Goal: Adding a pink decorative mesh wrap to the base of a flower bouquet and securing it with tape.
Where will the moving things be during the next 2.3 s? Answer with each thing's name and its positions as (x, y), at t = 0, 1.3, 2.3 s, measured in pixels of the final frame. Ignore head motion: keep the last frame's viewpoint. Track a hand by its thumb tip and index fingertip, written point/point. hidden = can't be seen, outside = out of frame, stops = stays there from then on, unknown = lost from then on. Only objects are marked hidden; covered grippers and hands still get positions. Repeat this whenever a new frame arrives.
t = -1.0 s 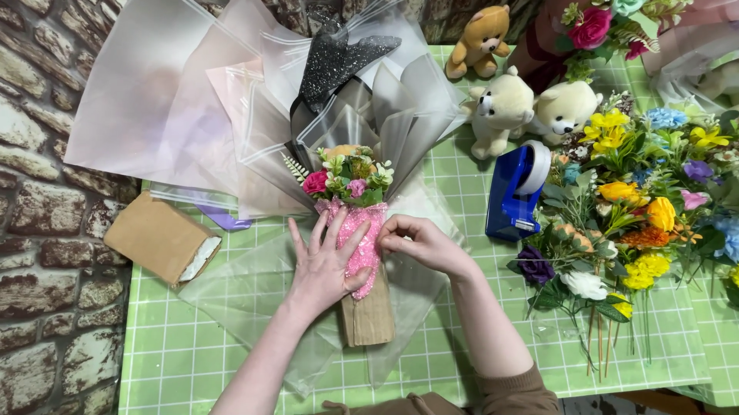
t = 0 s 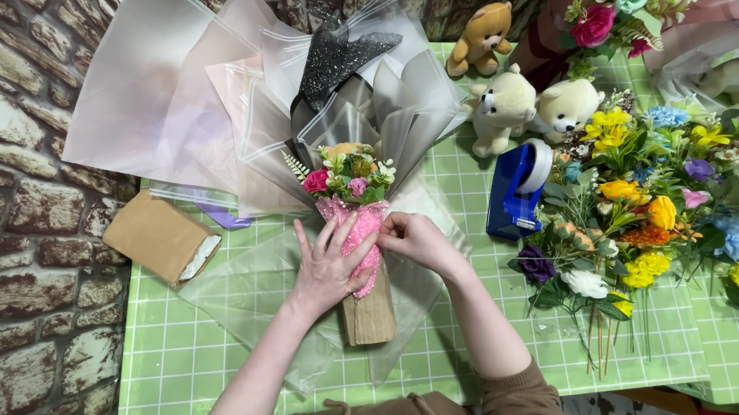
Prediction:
right hand: (377, 246)/(381, 243) (379, 247)/(384, 244) (369, 221)/(368, 216)

